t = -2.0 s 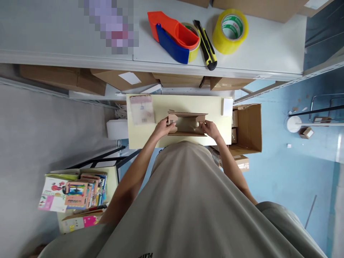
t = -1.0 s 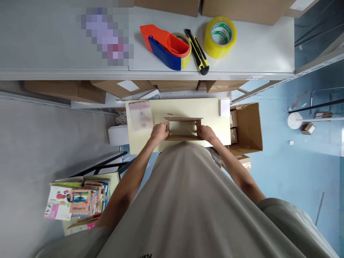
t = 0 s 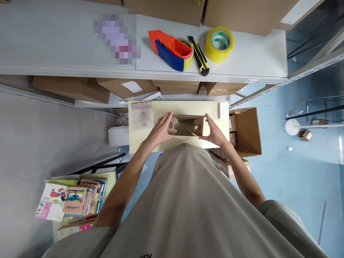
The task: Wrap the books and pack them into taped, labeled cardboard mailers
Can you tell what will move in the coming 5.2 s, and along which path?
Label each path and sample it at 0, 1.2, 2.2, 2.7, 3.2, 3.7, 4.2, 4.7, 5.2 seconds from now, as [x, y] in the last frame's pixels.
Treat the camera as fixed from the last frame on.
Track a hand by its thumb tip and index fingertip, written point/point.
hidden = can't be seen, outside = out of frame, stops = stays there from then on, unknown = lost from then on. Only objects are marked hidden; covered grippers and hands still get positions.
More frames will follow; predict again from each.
orange and blue tape dispenser: [171, 51] [171, 51] [171, 51] [171, 51] [171, 51] [168, 49] [175, 91] [190, 121] [190, 138]
left hand: [176, 137]/[173, 112] [174, 128]/[175, 125] [175, 128]/[178, 126] [147, 98]/[150, 93] [108, 30]/[108, 24] [108, 62]/[106, 49] [170, 109]/[168, 105] [184, 127]/[182, 122] [178, 132]/[177, 133]
right hand: [198, 138]/[205, 112] [199, 126]/[195, 126] [198, 127]/[194, 127] [175, 102]/[173, 98] [110, 38]/[107, 25] [163, 53]/[172, 45] [168, 102]/[170, 96] [190, 130]/[192, 123] [193, 146]/[194, 137]

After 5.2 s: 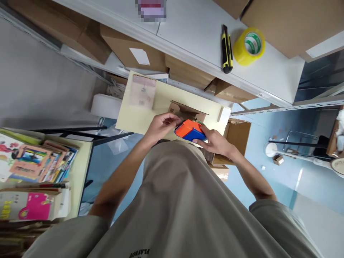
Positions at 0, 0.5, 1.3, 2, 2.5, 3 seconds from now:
small brown cardboard box: [187, 115] [187, 115] [187, 115] [187, 115] [183, 120] [186, 125]
orange and blue tape dispenser: [190, 131] [190, 126] [181, 114] [178, 114] [178, 115] [179, 118]
left hand: [182, 121]/[179, 122] [159, 110]/[159, 115] [167, 108]/[163, 114] [171, 110]/[170, 115] [180, 129]/[175, 109] [181, 124]/[182, 108]
right hand: [192, 140]/[194, 131] [184, 131]/[199, 136] [171, 118]/[188, 125] [168, 118]/[183, 124] [170, 120]/[185, 126] [170, 121]/[185, 126]

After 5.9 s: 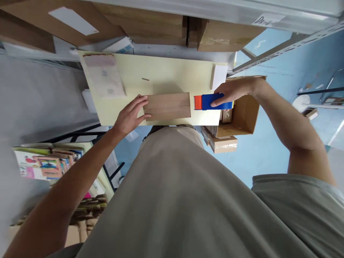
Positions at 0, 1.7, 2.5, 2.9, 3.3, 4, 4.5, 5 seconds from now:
small brown cardboard box: [167, 107] [165, 105] [160, 109] [147, 116] [147, 116] [161, 106] [129, 79] [133, 83]
orange and blue tape dispenser: hidden hidden [197, 88] outside outside outside stops
left hand: [152, 115]/[150, 102] [193, 117]/[187, 93] [175, 114]/[167, 80] [96, 22]/outside [93, 28]/outside [158, 106]/[151, 101] [130, 73]/[131, 76] [134, 103]/[130, 92]

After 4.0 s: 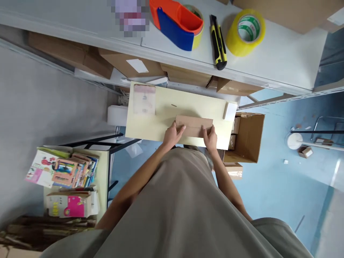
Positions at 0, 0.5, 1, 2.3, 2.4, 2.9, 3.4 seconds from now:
small brown cardboard box: [194, 127] [179, 106] [182, 109] [182, 119] [182, 118] [181, 119] [179, 118]
left hand: [185, 127]/[178, 122] [171, 101]/[170, 103] [167, 122]/[166, 113] [164, 117]/[165, 119] [163, 116]/[165, 117] [165, 114]/[165, 119] [165, 111]/[163, 117]
right hand: [203, 127]/[208, 124] [194, 98]/[196, 102] [197, 124]/[201, 118] [199, 121]/[197, 124] [200, 120]/[198, 123] [197, 119]/[197, 126] [197, 116]/[199, 126]

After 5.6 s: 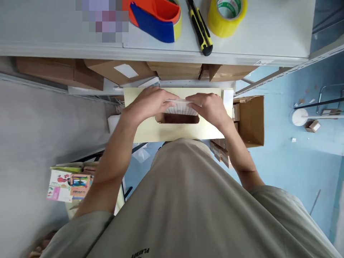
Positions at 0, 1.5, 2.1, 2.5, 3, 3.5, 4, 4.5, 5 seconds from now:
small brown cardboard box: [178, 117] [178, 115] [176, 113] [175, 112] [176, 112] [175, 112] [175, 112] [175, 111] [176, 115]
pale pink wrapped book: [179, 107] [173, 111] stops
left hand: [159, 93]/[161, 93] [152, 117]/[154, 112] [165, 118]/[165, 112] [165, 115]/[161, 114] [164, 116]/[162, 115] [161, 118]/[159, 114] [168, 124]/[164, 116] [170, 114]/[154, 100] [168, 118]/[165, 107]
right hand: [188, 105]/[184, 100] [199, 116]/[196, 112] [192, 110]/[191, 108] [189, 110]/[194, 109] [187, 113]/[194, 112] [192, 112]/[194, 112] [188, 121]/[187, 118] [187, 110]/[193, 100] [189, 114]/[185, 103]

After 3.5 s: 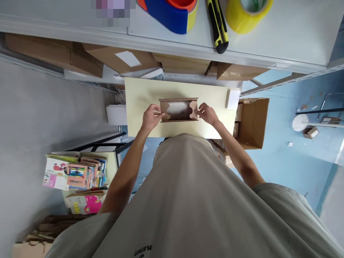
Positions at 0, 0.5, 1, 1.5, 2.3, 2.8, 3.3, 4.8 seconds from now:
small brown cardboard box: [179, 110] [179, 110] [179, 109] [179, 114] [179, 120] [180, 121] [181, 120] [174, 124]
orange and blue tape dispenser: [169, 13] [169, 13] [169, 13] [169, 13] [169, 13] [169, 13] [169, 13] outside
left hand: [163, 114]/[161, 110] [170, 122]/[167, 113] [172, 111]/[157, 95] [171, 115]/[168, 103] [171, 123]/[172, 122] [181, 130]/[177, 123] [181, 130]/[177, 124] [172, 56]/[167, 7]
right hand: [195, 111]/[197, 111] [191, 120]/[190, 117] [191, 108]/[198, 98] [193, 113]/[190, 101] [194, 122]/[190, 120] [192, 123]/[190, 122] [190, 131]/[184, 119] [170, 25]/outside

